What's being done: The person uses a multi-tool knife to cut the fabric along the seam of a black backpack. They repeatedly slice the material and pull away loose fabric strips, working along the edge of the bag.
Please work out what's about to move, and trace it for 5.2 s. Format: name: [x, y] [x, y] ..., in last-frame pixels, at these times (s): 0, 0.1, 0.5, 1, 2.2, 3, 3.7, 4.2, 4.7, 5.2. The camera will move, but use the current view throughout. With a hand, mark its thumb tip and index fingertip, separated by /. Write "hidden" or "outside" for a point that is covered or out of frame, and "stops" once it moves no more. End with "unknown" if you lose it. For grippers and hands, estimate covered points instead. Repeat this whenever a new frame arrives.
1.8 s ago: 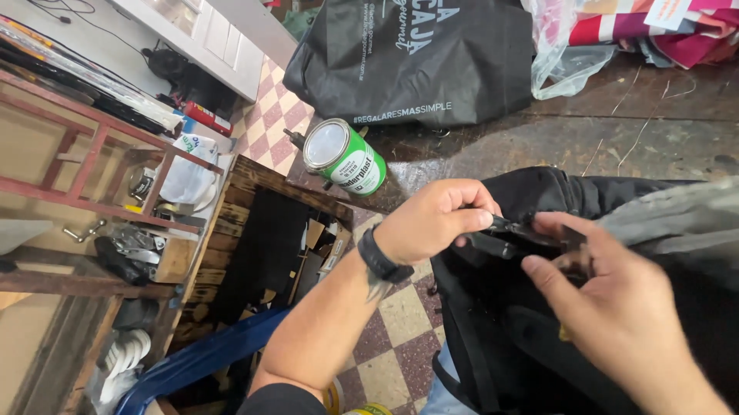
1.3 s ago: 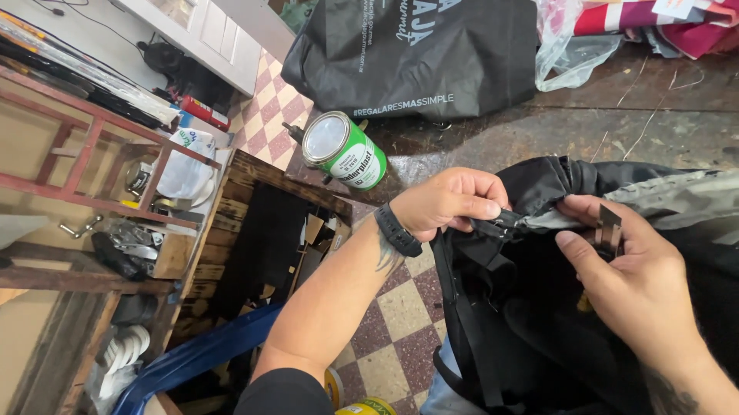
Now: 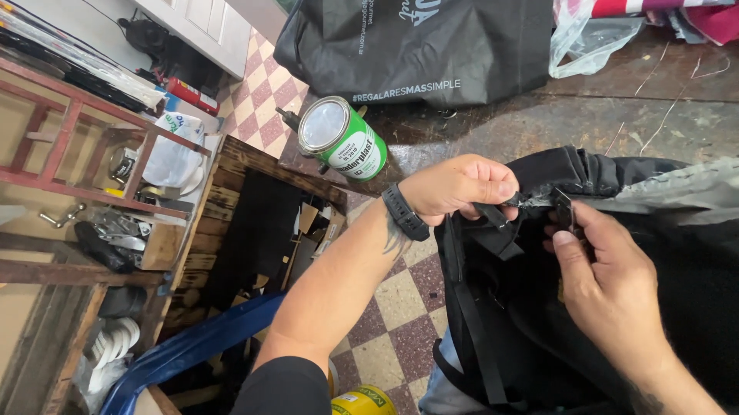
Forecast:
black backpack: [583, 294] [581, 294] [582, 290] [578, 289] [558, 292] [579, 288] [596, 292] [602, 294] [608, 289] [609, 290]
multi-tool knife with yellow-black handle: [568, 231] [565, 233] [559, 250] [542, 249] [602, 241] [668, 160] [624, 241] [642, 196] [654, 186] [656, 197]
left hand: [517, 190]/[498, 202] [516, 190]/[497, 201] [513, 190]/[496, 200] [515, 198]/[508, 210] [515, 228]/[523, 236] [593, 300]/[600, 235] [539, 191]/[527, 198] [550, 187]/[541, 200] [529, 182]/[525, 191] [539, 195]/[536, 201]
right hand: [565, 238]/[568, 204] [563, 242]/[566, 206] [546, 252]/[550, 217] [538, 255]/[551, 213] [573, 243]/[586, 209] [610, 169]/[625, 138] [588, 237]/[614, 207] [619, 208]/[632, 188] [626, 197]/[639, 180] [626, 206]/[639, 186]

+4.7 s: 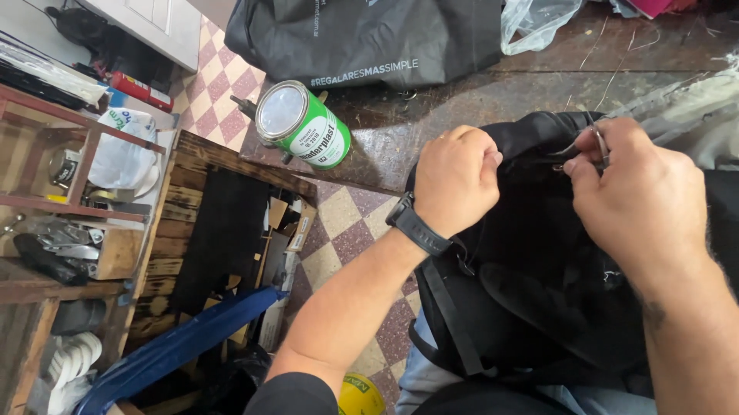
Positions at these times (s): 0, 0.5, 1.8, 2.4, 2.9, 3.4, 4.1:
black backpack: [566, 254] [567, 254] [545, 254] [544, 252] [566, 252] [638, 253] [601, 305]
multi-tool knife with yellow-black handle: [602, 153] [604, 163] [528, 173] [526, 170] [716, 239] outside outside
left hand: [489, 157]/[485, 167] [499, 169]/[496, 174] [487, 172]/[483, 176] [484, 171]/[482, 174] [432, 257]/[425, 242] [439, 238]/[413, 211] [487, 276]/[494, 229]
right hand: [577, 166]/[588, 149] [578, 174]/[589, 154] [573, 187]/[527, 172] [565, 186]/[523, 169] [696, 257]/[684, 208] outside outside

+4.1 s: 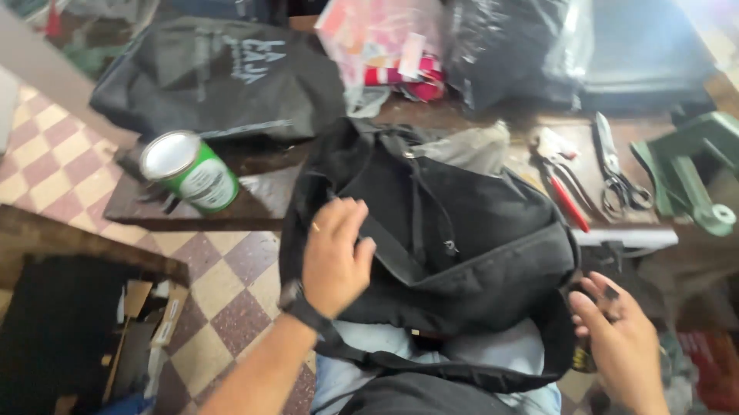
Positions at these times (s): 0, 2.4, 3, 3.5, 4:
black backpack: [433, 236] [461, 255] stops
multi-tool knife with yellow-black handle: [598, 317] [559, 324] [515, 338] [511, 332] [505, 331]
right hand: [576, 296]/[590, 275] [555, 339]/[551, 313] [516, 354]/[507, 330] [512, 351]/[505, 328] [499, 337]/[500, 307]

